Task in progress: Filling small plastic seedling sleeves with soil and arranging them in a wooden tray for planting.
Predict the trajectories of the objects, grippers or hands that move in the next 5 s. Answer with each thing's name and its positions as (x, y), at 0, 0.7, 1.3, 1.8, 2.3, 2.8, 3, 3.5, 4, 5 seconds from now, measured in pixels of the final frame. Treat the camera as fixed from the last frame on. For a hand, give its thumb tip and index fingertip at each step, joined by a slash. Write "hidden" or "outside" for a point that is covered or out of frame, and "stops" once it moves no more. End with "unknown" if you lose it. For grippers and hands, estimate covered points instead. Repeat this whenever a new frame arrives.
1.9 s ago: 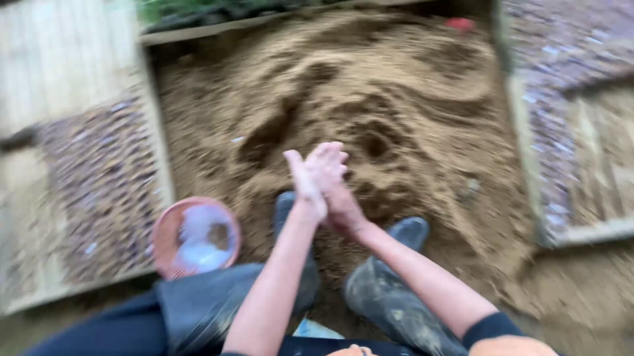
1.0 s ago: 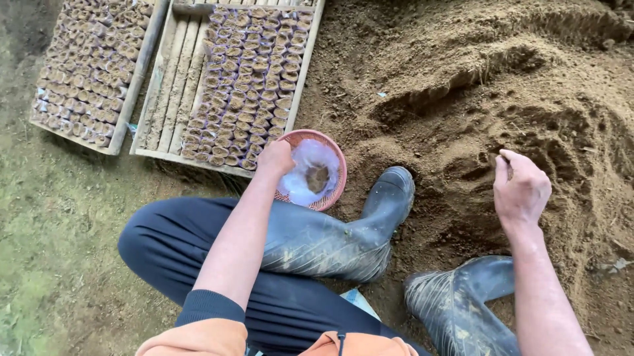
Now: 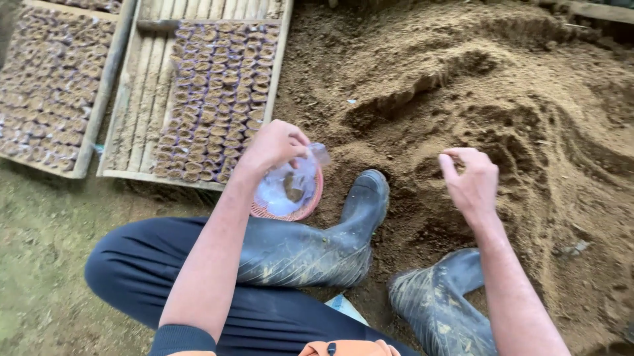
small clear plastic seedling sleeve: (317, 155) (487, 154) (485, 143) (494, 138) (490, 134) (485, 139) (484, 141) (479, 141) (478, 140) (471, 161)
left hand: (303, 157)/(309, 150) (480, 158)/(467, 148) (485, 138)/(472, 124) (462, 120)/(463, 114) (476, 121)/(470, 112) (474, 123)/(466, 113) (479, 134)/(465, 113) (474, 127)/(461, 109) (470, 134)/(461, 117) (469, 152)/(476, 147)
right hand: (444, 157)/(445, 154) (498, 154)/(497, 147) (492, 146)/(489, 141) (497, 135)/(494, 139) (487, 133)/(490, 135) (484, 142)/(487, 147) (481, 142)/(484, 147) (490, 138)/(486, 138) (474, 140)/(479, 131) (487, 182)/(484, 158)

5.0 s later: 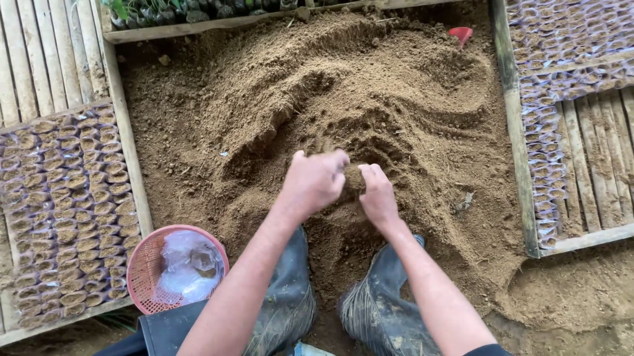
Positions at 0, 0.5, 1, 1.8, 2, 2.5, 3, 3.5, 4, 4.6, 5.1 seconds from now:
left hand: (336, 175)/(341, 166) (339, 198)/(343, 197) (336, 205)/(339, 206) (339, 199)/(343, 198) (344, 199)/(343, 204) (338, 199)/(341, 199) (336, 200)/(341, 198) (337, 201)/(340, 198) (339, 200)/(339, 199) (336, 199)/(335, 202) (339, 198)/(343, 197)
right hand: (367, 184)/(355, 165) (355, 195)/(342, 172) (368, 191)/(344, 162) (369, 198)/(345, 171) (368, 207)/(339, 170) (354, 206)/(354, 173) (358, 200)/(344, 170) (362, 211)/(337, 172) (355, 203)/(350, 174) (361, 203)/(336, 172) (364, 208)/(334, 172)

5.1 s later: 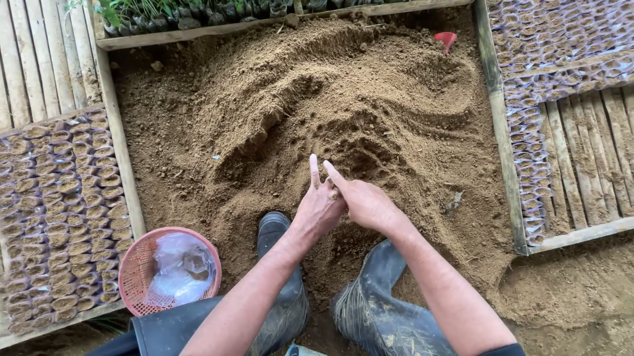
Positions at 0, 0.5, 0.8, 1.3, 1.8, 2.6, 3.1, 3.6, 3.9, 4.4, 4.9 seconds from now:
small clear plastic seedling sleeve: hidden (341, 187) (339, 186) (341, 182) (344, 178) (338, 177) (338, 182) (335, 179) (339, 181) (330, 177) (332, 179)
left hand: (336, 196)/(340, 195) (336, 199)/(337, 198) (331, 201)/(341, 188) (343, 209)/(340, 203) (322, 156)/(353, 175) (320, 157)/(347, 168) (319, 160)/(345, 172) (316, 159)/(344, 170) (324, 158)/(346, 171) (307, 154)/(336, 164) (315, 161)/(338, 174)
right hand: (359, 204)/(329, 170) (360, 196)/(353, 186) (349, 182)/(339, 174) (351, 191)/(332, 168) (358, 179)/(357, 155) (329, 192)/(338, 170) (323, 196)/(338, 177) (323, 195)/(334, 173) (323, 197)/(336, 173) (322, 195)/(331, 168) (320, 202)/(328, 176)

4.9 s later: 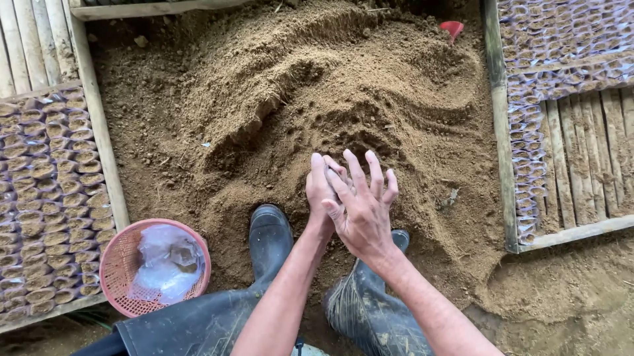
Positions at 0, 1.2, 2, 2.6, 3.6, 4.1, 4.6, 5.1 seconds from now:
left hand: (314, 156)/(338, 170) (326, 157)/(340, 173) (315, 153)/(344, 167) (301, 151)/(335, 162) (305, 158)/(338, 171) (306, 157)/(337, 171) (302, 157)/(336, 166) (301, 161)/(336, 168)

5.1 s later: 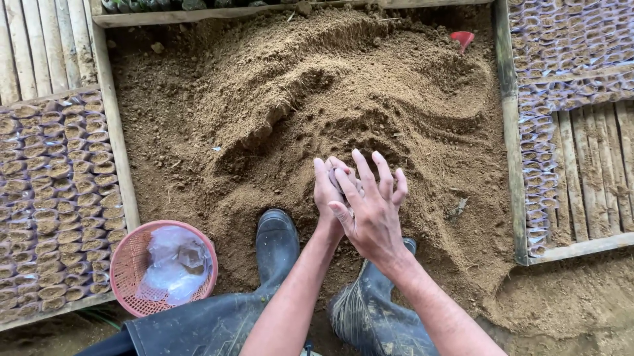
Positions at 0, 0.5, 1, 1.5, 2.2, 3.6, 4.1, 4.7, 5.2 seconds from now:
left hand: (310, 163)/(344, 171) (319, 158)/(344, 172) (314, 155)/(347, 171) (327, 159)/(351, 181) (325, 154)/(348, 175) (323, 152)/(358, 166) (325, 154)/(358, 175) (312, 146)/(346, 166) (313, 149)/(344, 163)
right hand: (328, 203)/(337, 172) (325, 207)/(338, 179) (332, 206)/(340, 169) (333, 203)/(340, 175) (334, 203)/(341, 169) (347, 203)/(351, 174) (370, 198)/(352, 185) (390, 184)/(370, 182) (367, 187)/(341, 171)

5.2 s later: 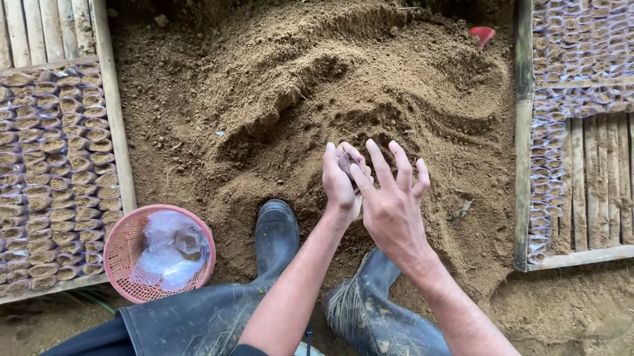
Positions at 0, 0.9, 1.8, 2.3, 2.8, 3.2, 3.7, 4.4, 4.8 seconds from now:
small clear plastic seedling sleeve: (346, 166) (354, 172) (354, 169) (353, 172) (356, 175) (353, 171) stops
left hand: (326, 143)/(357, 159) (337, 144)/(365, 167) (334, 144)/(365, 165) (334, 145)/(367, 165) (337, 147)/(366, 168) (334, 146)/(366, 167) stops
right hand: (379, 186)/(354, 168) (380, 179)/(353, 162) (387, 183)/(363, 178) (382, 189)/(359, 171) (385, 181)/(358, 163) (377, 179)/(353, 167) (376, 179)/(351, 161) (379, 180)/(351, 160) (383, 190)/(357, 173)

